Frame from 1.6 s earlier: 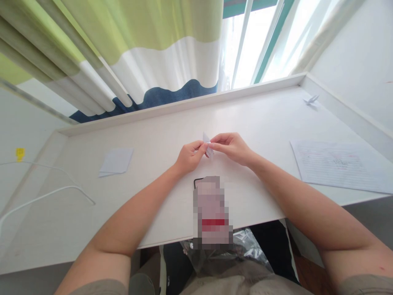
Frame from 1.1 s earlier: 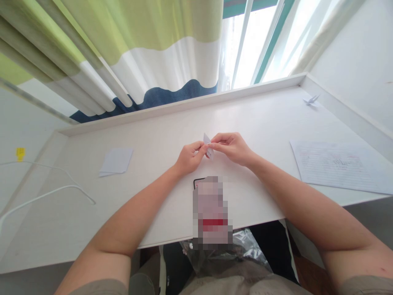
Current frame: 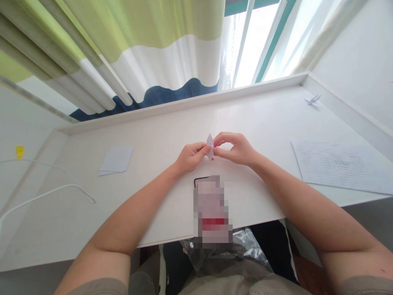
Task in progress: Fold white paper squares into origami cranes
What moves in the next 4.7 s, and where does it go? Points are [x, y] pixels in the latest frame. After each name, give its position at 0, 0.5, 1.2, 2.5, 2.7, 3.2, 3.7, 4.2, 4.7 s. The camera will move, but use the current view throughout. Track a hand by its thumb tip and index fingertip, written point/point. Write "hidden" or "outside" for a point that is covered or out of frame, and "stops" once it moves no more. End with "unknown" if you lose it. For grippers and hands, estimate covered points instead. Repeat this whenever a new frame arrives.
left hand: [213, 147]/[213, 155] [211, 146]/[213, 158] [213, 148]/[213, 161] [207, 145]/[210, 151] [207, 144]/[212, 153] [208, 146]/[212, 141] [211, 148]/[210, 149] [212, 148]/[208, 150] [211, 146]/[206, 136]
right hand: [210, 151]/[212, 151] [210, 151]/[213, 151] [210, 149]/[214, 151] [208, 142]/[212, 146] [210, 143]/[213, 147] [214, 142]/[213, 145] [212, 146]/[213, 149] [211, 146]/[212, 147] [208, 141]/[210, 145]

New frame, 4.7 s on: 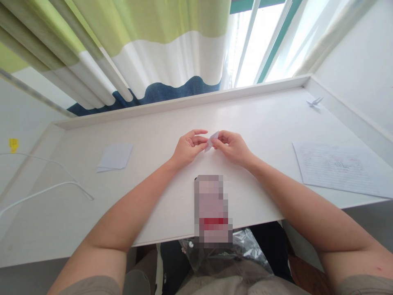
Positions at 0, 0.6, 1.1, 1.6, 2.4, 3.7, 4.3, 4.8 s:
left hand: [212, 145]/[208, 134] [212, 144]/[206, 134] [214, 143]/[205, 137] [214, 142]/[209, 139] [212, 138]/[208, 141] [211, 137]/[206, 142] [213, 141]/[210, 141] [214, 142]/[211, 142]
right hand: [210, 140]/[212, 144] [211, 139]/[210, 142] [208, 142]/[211, 147] [210, 144]/[209, 148] [209, 142]/[214, 149] [212, 140]/[209, 142] [215, 140]/[211, 131] [212, 140]/[213, 142]

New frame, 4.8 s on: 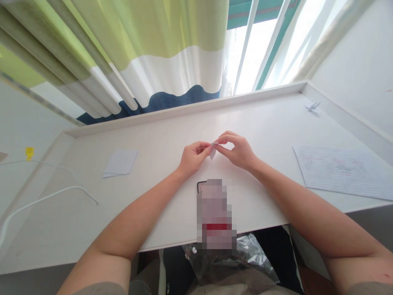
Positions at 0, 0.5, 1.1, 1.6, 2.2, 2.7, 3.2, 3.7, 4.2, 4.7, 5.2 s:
left hand: [216, 147]/[213, 147] [214, 147]/[212, 147] [214, 148]/[212, 149] [213, 147]/[212, 145] [212, 147]/[213, 143] [213, 147]/[211, 144] [208, 149]/[211, 147] [207, 149]/[210, 151] [209, 148]/[211, 149] [213, 150]/[212, 149] [208, 140]/[208, 142]
right hand: [214, 145]/[214, 147] [215, 146]/[212, 148] [213, 149]/[212, 150] [212, 148]/[214, 142] [214, 143]/[213, 144] [211, 150]/[210, 144] [209, 151]/[208, 145] [209, 151]/[209, 146] [211, 147]/[212, 147] [214, 148]/[212, 151] [214, 148]/[203, 143]

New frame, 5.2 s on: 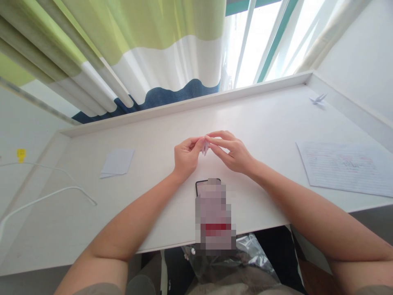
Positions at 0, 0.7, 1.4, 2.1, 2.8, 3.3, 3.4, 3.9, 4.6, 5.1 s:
left hand: [206, 138]/[206, 140] [211, 141]/[210, 142] [213, 144]/[211, 145] [213, 142]/[212, 146] [213, 143]/[213, 146] [213, 143]/[212, 147] [212, 142]/[210, 146] [209, 139]/[207, 138] [210, 142]/[209, 138] [212, 142]/[209, 145]
right hand: [212, 146]/[200, 141] [211, 141]/[210, 143] [211, 144]/[211, 147] [210, 145]/[212, 146] [211, 143]/[213, 147] [209, 145]/[214, 148] [210, 143]/[212, 147] [207, 147]/[210, 147] [210, 145]/[211, 139] [208, 145]/[210, 146]

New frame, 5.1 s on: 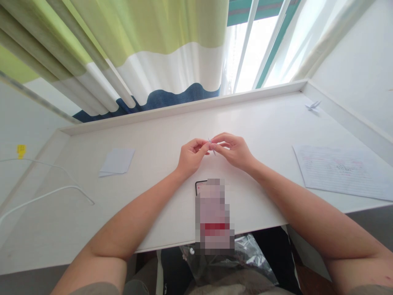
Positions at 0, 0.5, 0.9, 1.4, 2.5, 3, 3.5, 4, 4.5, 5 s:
partly folded white origami paper: [211, 147] [211, 145] [212, 144] [211, 148] [210, 154] [209, 154] [211, 153] [209, 155] [212, 150] [212, 145]
right hand: [209, 146]/[210, 147] [211, 145]/[213, 146] [211, 144]/[212, 143] [211, 143]/[214, 144] [211, 151]/[209, 150] [213, 156]/[208, 154] [211, 148]/[212, 152] [214, 154]/[208, 155] [210, 146]/[211, 149] [210, 142]/[212, 145]

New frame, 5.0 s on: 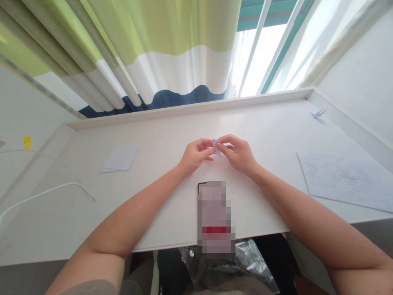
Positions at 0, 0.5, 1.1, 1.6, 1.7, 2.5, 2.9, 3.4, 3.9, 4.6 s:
left hand: [218, 150]/[215, 144] [218, 147]/[214, 147] [220, 147]/[211, 144] [219, 146]/[213, 146] [219, 146]/[212, 146] [217, 144]/[208, 147] [216, 145]/[210, 145] [215, 145]/[210, 145] [217, 147]/[211, 147] [213, 142]/[210, 141]
right hand: [215, 144]/[216, 147] [215, 147]/[216, 149] [215, 146]/[218, 147] [215, 143]/[217, 148] [214, 144]/[217, 148] [211, 147]/[213, 151] [214, 146]/[213, 147] [213, 148]/[216, 147] [214, 146]/[217, 148] [217, 147]/[208, 145]

